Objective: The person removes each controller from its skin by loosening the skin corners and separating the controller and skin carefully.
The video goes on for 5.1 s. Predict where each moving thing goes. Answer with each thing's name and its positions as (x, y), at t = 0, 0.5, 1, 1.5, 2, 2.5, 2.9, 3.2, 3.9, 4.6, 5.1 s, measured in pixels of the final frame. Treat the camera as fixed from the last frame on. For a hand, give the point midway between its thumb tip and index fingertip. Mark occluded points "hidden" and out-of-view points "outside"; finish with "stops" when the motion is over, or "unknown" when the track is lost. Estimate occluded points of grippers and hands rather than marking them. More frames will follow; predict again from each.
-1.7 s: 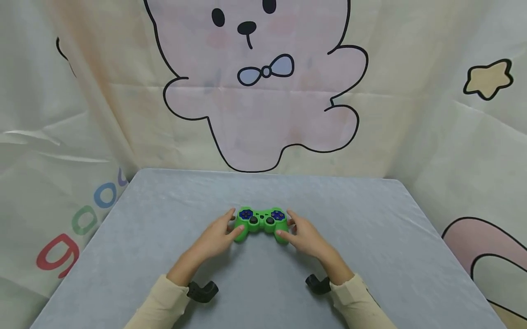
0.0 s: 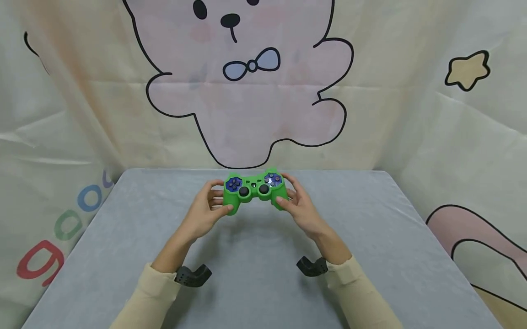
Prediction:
blue game controller: (254, 186) (258, 190) (259, 191) (259, 193) (249, 208) (251, 219) (249, 234) (250, 234) (249, 228) (254, 225) (259, 212)
green silicone controller skin: (254, 189) (259, 192) (259, 194) (259, 196) (249, 211) (251, 223) (250, 238) (251, 237) (250, 231) (255, 228) (258, 214)
left hand: (232, 195) (233, 195) (232, 198) (231, 198) (228, 196) (230, 217) (223, 236) (226, 231) (232, 218) (219, 222) (219, 214)
right hand: (281, 186) (282, 191) (282, 190) (284, 189) (274, 198) (272, 204) (268, 216) (269, 216) (271, 216) (278, 211) (283, 200)

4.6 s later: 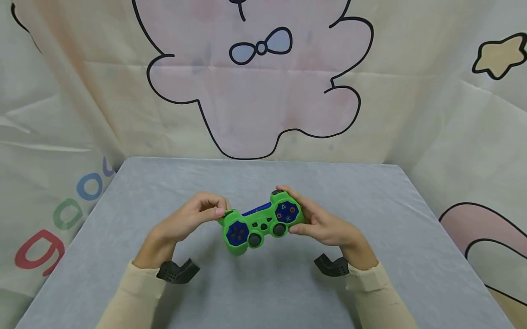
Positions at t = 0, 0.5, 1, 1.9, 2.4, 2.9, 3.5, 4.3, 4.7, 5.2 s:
blue game controller: (262, 223) (266, 208) (268, 208) (271, 186) (266, 191) (273, 206) (276, 213) (281, 231) (277, 237) (274, 226)
green silicone controller skin: (263, 226) (266, 211) (267, 211) (271, 189) (266, 193) (273, 209) (276, 215) (280, 234) (276, 241) (274, 230)
left hand: (224, 219) (224, 210) (226, 208) (242, 187) (245, 197) (252, 206) (254, 211) (260, 228) (255, 233) (251, 223)
right hand: (288, 208) (293, 196) (295, 193) (300, 181) (297, 182) (309, 194) (308, 206) (318, 222) (321, 228) (321, 220)

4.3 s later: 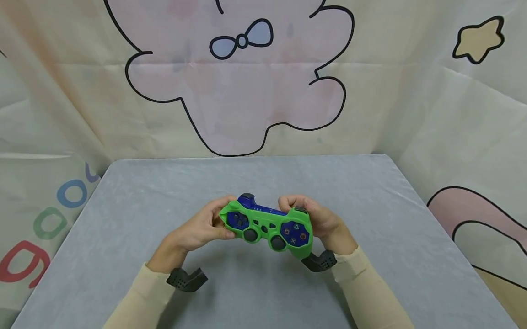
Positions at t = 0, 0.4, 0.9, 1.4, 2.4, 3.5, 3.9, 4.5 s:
blue game controller: (266, 226) (262, 232) (260, 221) (260, 210) (258, 208) (250, 180) (255, 180) (259, 175)
green silicone controller skin: (265, 228) (261, 236) (259, 225) (260, 214) (258, 213) (250, 183) (256, 182) (259, 178)
left hand: (245, 224) (241, 229) (237, 220) (237, 211) (233, 213) (228, 185) (233, 188) (239, 201)
right hand: (302, 214) (305, 220) (306, 213) (307, 208) (305, 207) (274, 189) (275, 194) (280, 185)

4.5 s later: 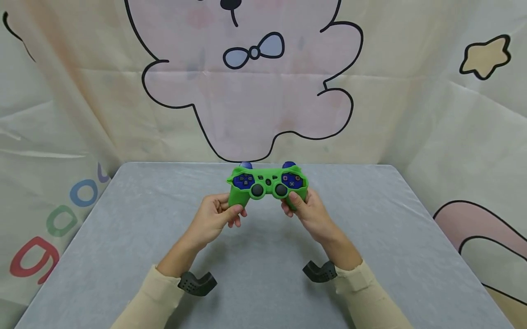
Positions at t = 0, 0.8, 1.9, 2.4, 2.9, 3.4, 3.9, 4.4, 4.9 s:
blue game controller: (268, 181) (266, 184) (270, 178) (279, 171) (270, 181) (276, 179) (278, 183) (253, 197) (252, 199)
green silicone controller skin: (268, 184) (266, 186) (268, 180) (277, 174) (269, 184) (275, 182) (277, 187) (253, 201) (253, 202)
left hand: (247, 206) (232, 191) (237, 207) (246, 210) (240, 202) (243, 209) (236, 185) (242, 196) (238, 199)
right hand: (289, 191) (287, 196) (289, 190) (300, 183) (288, 192) (296, 188) (299, 190) (272, 201) (269, 202)

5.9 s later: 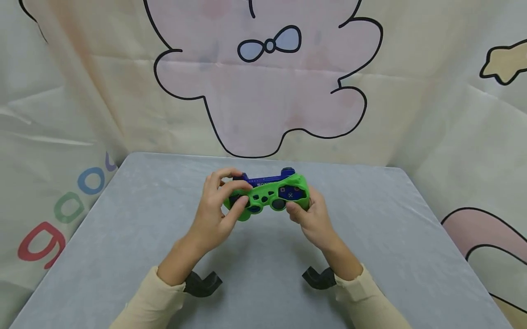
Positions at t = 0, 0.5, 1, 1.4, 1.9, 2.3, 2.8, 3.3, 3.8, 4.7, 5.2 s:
blue game controller: (267, 191) (274, 189) (273, 195) (275, 191) (271, 195) (278, 192) (277, 190) (284, 182) (288, 179) (267, 183) (264, 183)
green silicone controller skin: (267, 196) (273, 194) (273, 200) (274, 195) (272, 201) (277, 198) (275, 196) (284, 191) (287, 186) (264, 190) (262, 189)
left hand: (250, 191) (239, 185) (239, 195) (240, 189) (237, 193) (239, 196) (250, 210) (257, 218) (259, 202) (242, 181) (243, 180)
right hand: (289, 198) (298, 197) (297, 202) (297, 201) (295, 202) (301, 198) (304, 198) (309, 191) (310, 187) (302, 178) (306, 177)

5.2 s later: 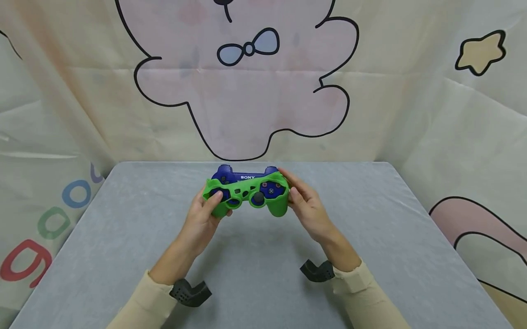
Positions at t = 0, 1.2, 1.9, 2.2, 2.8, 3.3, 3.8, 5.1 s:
blue game controller: (247, 186) (250, 197) (251, 198) (253, 199) (244, 190) (242, 187) (246, 185) (258, 193)
green silicone controller skin: (246, 193) (247, 203) (249, 204) (251, 206) (243, 198) (240, 194) (244, 191) (256, 201)
left hand: (226, 185) (230, 190) (231, 189) (232, 189) (221, 184) (220, 182) (225, 187) (244, 205)
right hand: (288, 178) (289, 196) (292, 206) (292, 213) (287, 209) (280, 199) (268, 199) (282, 196)

